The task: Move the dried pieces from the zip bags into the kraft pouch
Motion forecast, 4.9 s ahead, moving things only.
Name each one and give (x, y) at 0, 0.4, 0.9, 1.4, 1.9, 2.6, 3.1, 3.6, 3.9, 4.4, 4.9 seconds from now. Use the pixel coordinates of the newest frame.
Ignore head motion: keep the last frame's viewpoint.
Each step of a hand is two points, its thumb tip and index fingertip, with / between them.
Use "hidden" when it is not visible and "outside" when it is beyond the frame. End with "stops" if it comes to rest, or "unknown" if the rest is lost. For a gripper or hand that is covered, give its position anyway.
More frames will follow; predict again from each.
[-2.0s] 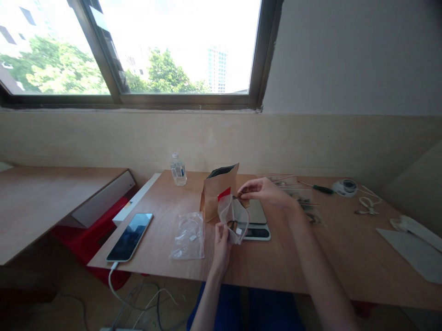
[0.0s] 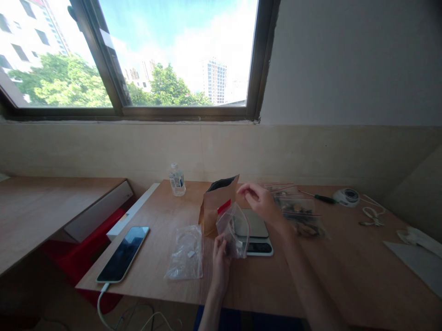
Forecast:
clear zip bag with red seal: (233, 232) (242, 229) (244, 232) (246, 233) (223, 231) (185, 240) (198, 236) (239, 231) (237, 258) (199, 268) (187, 249)
brown dried slices: (230, 241) (234, 239) (241, 231) (243, 230) (248, 225) (220, 183) hidden hidden hidden hidden hidden
left hand: (225, 241)/(226, 236) (232, 245)/(228, 231) (233, 240)/(231, 239) (234, 239)/(233, 235) (211, 239)/(211, 238) (167, 251)/(164, 251) (183, 250)/(179, 250) (221, 254)/(218, 241) (219, 232)/(221, 233) (194, 231)/(194, 231) (178, 229)/(177, 220)
right hand: (244, 194)/(237, 196) (238, 235)/(237, 229) (234, 236)/(234, 225) (238, 237)/(235, 226) (247, 231)/(245, 221) (221, 183)/(215, 182) (231, 203)/(225, 204) (250, 211)/(247, 214) (241, 229)/(236, 232) (254, 237)/(248, 236) (299, 216)/(295, 213)

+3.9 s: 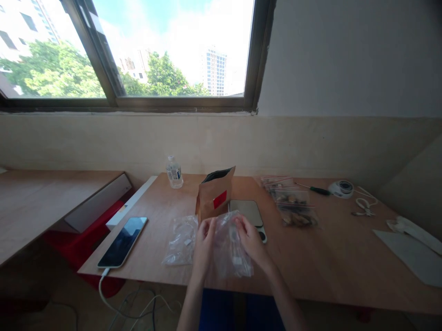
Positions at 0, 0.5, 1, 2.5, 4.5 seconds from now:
clear zip bag with red seal: (230, 245) (194, 254) (183, 239) stops
clear zip bag of tan and dark dried pieces: (298, 217) (298, 217) (293, 214) (230, 253) (221, 218)
left hand: (215, 222)/(217, 223) (191, 221)/(191, 222) (175, 220)/(175, 211) (226, 234)/(226, 243) (220, 224)/(218, 215)
right hand: (236, 219)/(231, 222) (249, 227)/(243, 226) (294, 208)/(291, 204) (226, 240)/(223, 236) (230, 219)/(221, 211)

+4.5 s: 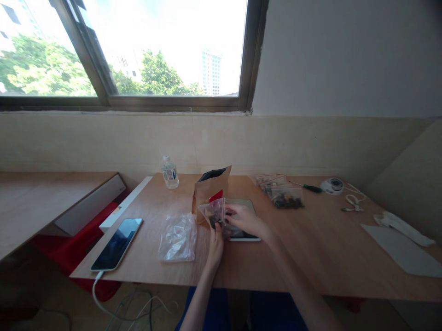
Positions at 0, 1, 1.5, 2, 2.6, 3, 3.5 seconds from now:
tan and dark dried pieces: (218, 216) (224, 214) (226, 207) (216, 166) (210, 175) (223, 165) hidden
right hand: (226, 217)/(217, 210) (226, 221)/(222, 217) (234, 216)/(226, 210) (222, 174)/(217, 174) (219, 178)/(213, 181) (221, 171)/(213, 168) (231, 204)/(227, 206)

